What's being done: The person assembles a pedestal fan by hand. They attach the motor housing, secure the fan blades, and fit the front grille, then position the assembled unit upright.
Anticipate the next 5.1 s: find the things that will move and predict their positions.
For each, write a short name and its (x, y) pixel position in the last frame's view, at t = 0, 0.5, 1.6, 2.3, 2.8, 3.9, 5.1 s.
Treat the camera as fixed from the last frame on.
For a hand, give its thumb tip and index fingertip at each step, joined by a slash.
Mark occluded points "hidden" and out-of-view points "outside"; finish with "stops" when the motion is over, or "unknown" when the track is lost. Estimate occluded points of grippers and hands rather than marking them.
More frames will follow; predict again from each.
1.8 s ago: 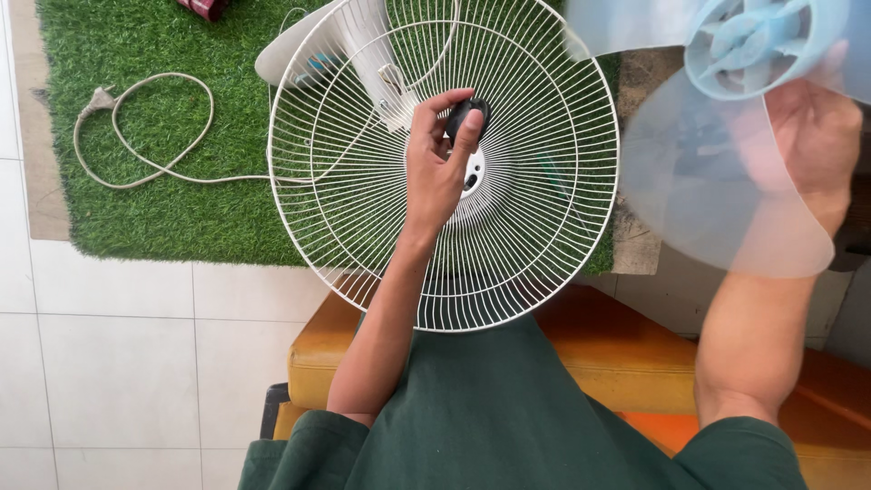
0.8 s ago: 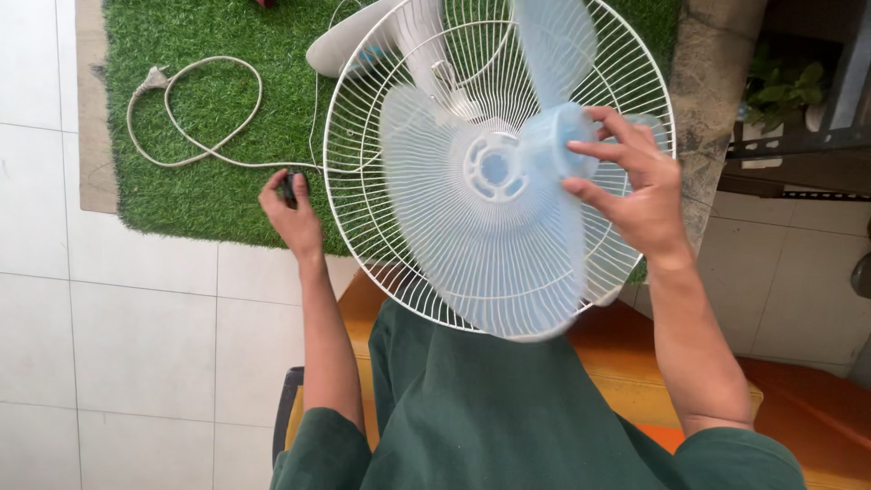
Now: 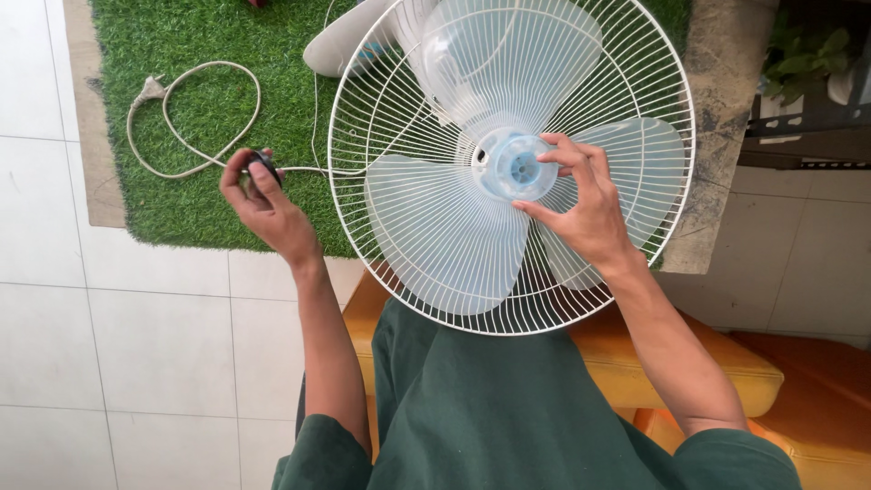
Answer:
black round blade cap: (263, 170) (492, 191) (490, 184) (520, 166) stops
left hand: (257, 173)/(250, 157) (527, 189)/(519, 149) (511, 196)/(501, 158) (535, 194)/(527, 145) (521, 192)/(516, 134) (516, 191)/(515, 145) (526, 193)/(517, 141)
right hand: (515, 211)/(539, 156) (512, 211)/(539, 154) (524, 210)/(537, 156) (536, 175)/(540, 143) (523, 191)/(522, 154) (529, 168)/(539, 149) (530, 176)/(533, 148)

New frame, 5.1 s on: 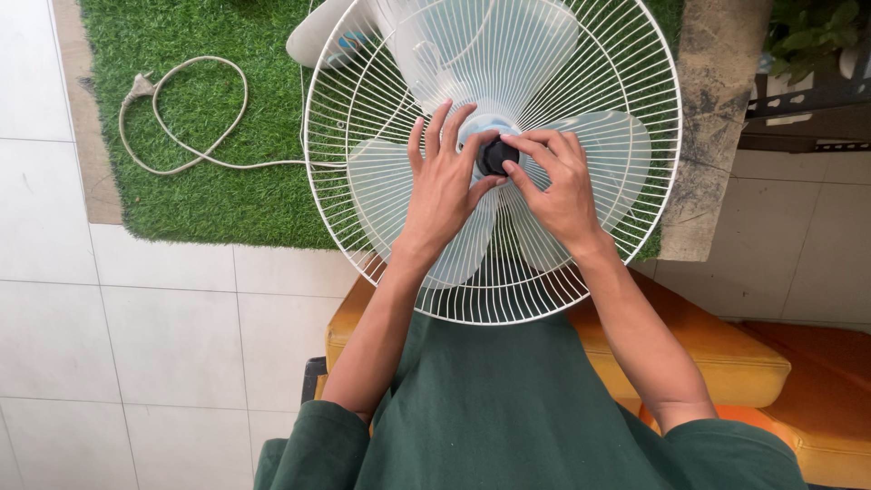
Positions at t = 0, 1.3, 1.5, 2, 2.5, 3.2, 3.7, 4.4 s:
left hand: (504, 185)/(491, 133) (499, 190)/(487, 134) (503, 187)/(489, 134) (505, 195)/(487, 139) (487, 189)/(471, 129) (501, 193)/(456, 109) (497, 175)/(442, 105) (481, 168)/(424, 99)
right hand: (506, 168)/(507, 139) (497, 183)/(493, 131) (487, 181)/(499, 135) (519, 156)/(515, 132) (525, 161)/(525, 151) (542, 151)/(518, 143) (560, 163)/(531, 155) (556, 174)/(522, 162)

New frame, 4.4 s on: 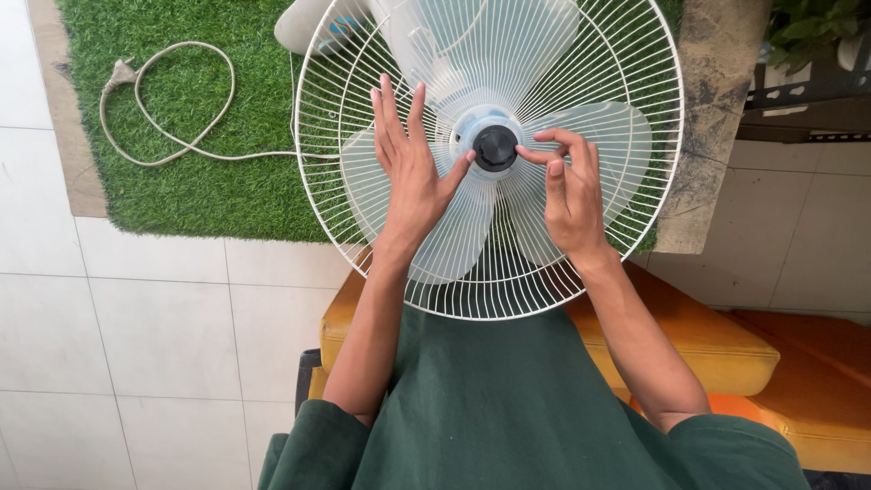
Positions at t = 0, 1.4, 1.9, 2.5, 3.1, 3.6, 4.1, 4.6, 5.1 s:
left hand: (476, 158)/(417, 85) (493, 149)/(466, 100) (497, 144)/(461, 91) (500, 145)/(466, 91) (474, 142)/(471, 119) stops
right hand: (554, 166)/(518, 153) (534, 153)/(523, 121) (529, 163)/(520, 134) (542, 150)/(524, 143) (492, 176)/(504, 115) stops

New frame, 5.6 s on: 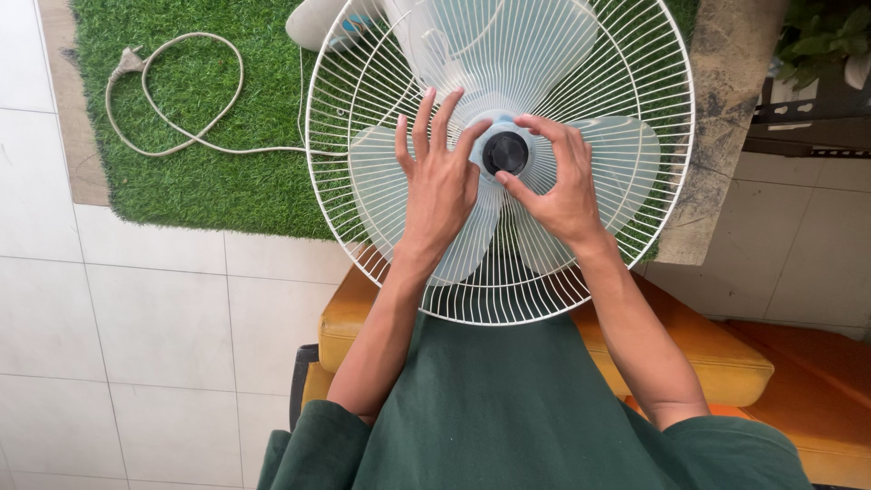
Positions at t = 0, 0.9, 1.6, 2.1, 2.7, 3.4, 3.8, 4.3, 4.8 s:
left hand: (466, 164)/(486, 129) (473, 172)/(498, 138) (474, 188)/(484, 157) (471, 186)/(484, 153) (472, 183)/(490, 135) (476, 215)/(476, 156) (470, 186)/(489, 124) (474, 211)/(480, 147) (480, 223)/(478, 162)
right hand: (497, 182)/(524, 121) (506, 177)/(530, 121) (557, 138)/(528, 112) (541, 140)/(524, 120) (540, 169)/(532, 132) (548, 135)/(507, 119) (556, 182)/(526, 152) (553, 166)/(514, 138) (556, 145)/(513, 127)

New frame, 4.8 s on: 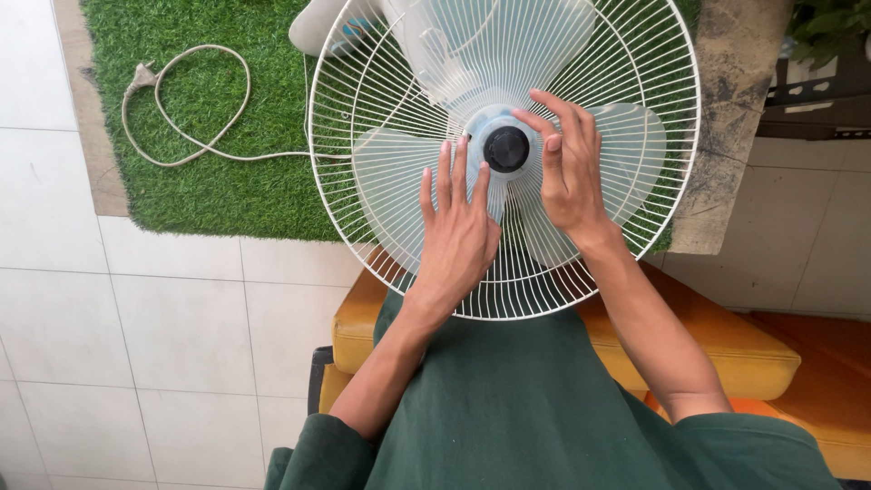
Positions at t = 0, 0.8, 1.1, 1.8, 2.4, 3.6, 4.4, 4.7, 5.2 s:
left hand: (485, 219)/(481, 159) (483, 214)/(482, 147) (486, 223)/(482, 156) (472, 193)/(482, 122) (481, 220)/(479, 151) (473, 196)/(486, 127) (471, 211)/(472, 144) (470, 191)/(493, 123) (483, 220)/(482, 151)
right hand: (556, 137)/(514, 122) (567, 164)/(520, 138) (567, 142)/(510, 133) (576, 179)/(530, 147) (566, 150)/(508, 134) (562, 179)/(522, 146) (570, 160)/(521, 130) (563, 190)/(522, 154) (561, 152)/(509, 132)

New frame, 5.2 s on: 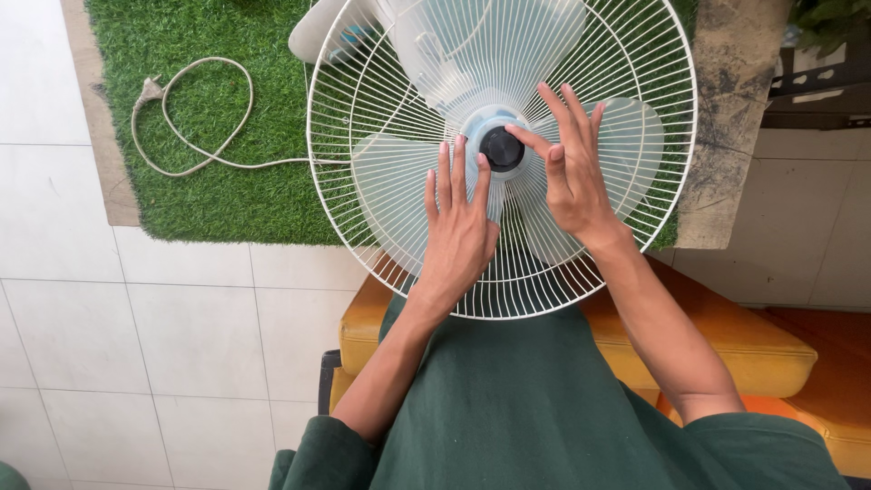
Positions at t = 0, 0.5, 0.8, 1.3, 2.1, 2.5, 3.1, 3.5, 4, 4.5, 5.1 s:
translucent blue fan blade: (498, 144) (498, 144) (498, 144) (498, 144) (498, 144) (498, 144) (498, 144) (492, 154) (483, 152) stops
left hand: (483, 222)/(479, 155) (488, 205)/(480, 157) (494, 166)/(514, 127) (518, 162)/(491, 121) (506, 182)/(515, 127) (520, 178)/(493, 124) (498, 200)/(467, 146) (507, 197)/(481, 121) (502, 185)/(471, 121) stops
right hand: (555, 153)/(505, 135) (554, 136)/(501, 124) (539, 153)/(528, 130) (523, 158)/(525, 137) (528, 154)/(528, 133) (523, 155)/(522, 133) (490, 176)/(502, 142) (497, 184)/(499, 135) (495, 175)/(492, 130) (489, 167)/(496, 117) (489, 169)/(495, 118)

